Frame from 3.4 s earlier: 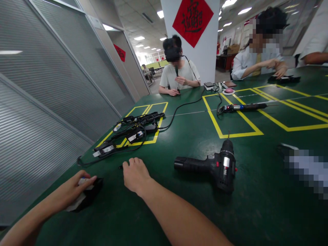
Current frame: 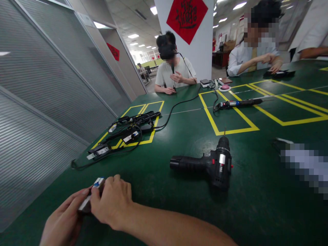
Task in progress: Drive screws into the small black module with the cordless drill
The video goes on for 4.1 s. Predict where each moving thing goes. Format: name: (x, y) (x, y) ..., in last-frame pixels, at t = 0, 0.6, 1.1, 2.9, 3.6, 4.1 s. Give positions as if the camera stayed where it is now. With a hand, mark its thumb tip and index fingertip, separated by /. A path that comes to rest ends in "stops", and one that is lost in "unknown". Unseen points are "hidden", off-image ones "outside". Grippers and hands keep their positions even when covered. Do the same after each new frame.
small black module housing: (92, 197) (94, 192) (104, 182) hidden (189, 137) (189, 137)
white plastic insert with blue part: (92, 194) (91, 194) (100, 185) hidden (189, 139) (189, 139)
right hand: (96, 190)/(106, 184) (94, 191)/(98, 188) (102, 183)/(104, 181) (169, 204)/(161, 202) (178, 224)/(171, 209) outside/(201, 234)

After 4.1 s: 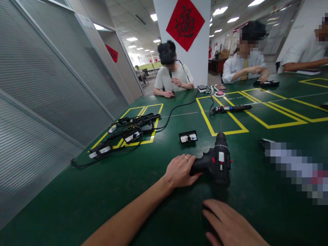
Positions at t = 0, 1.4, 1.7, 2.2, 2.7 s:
black cordless drill: (215, 162) (266, 152) (250, 154) (249, 160) (244, 166)
left hand: (202, 174)/(198, 160) (196, 148)/(192, 132) (195, 143)/(195, 134) (194, 140)/(193, 130) (193, 140)/(193, 132)
right hand: (210, 232)/(200, 218) (240, 156)/(234, 143) (230, 157)/(225, 153) (226, 164)/(220, 156) (221, 176)/(218, 175)

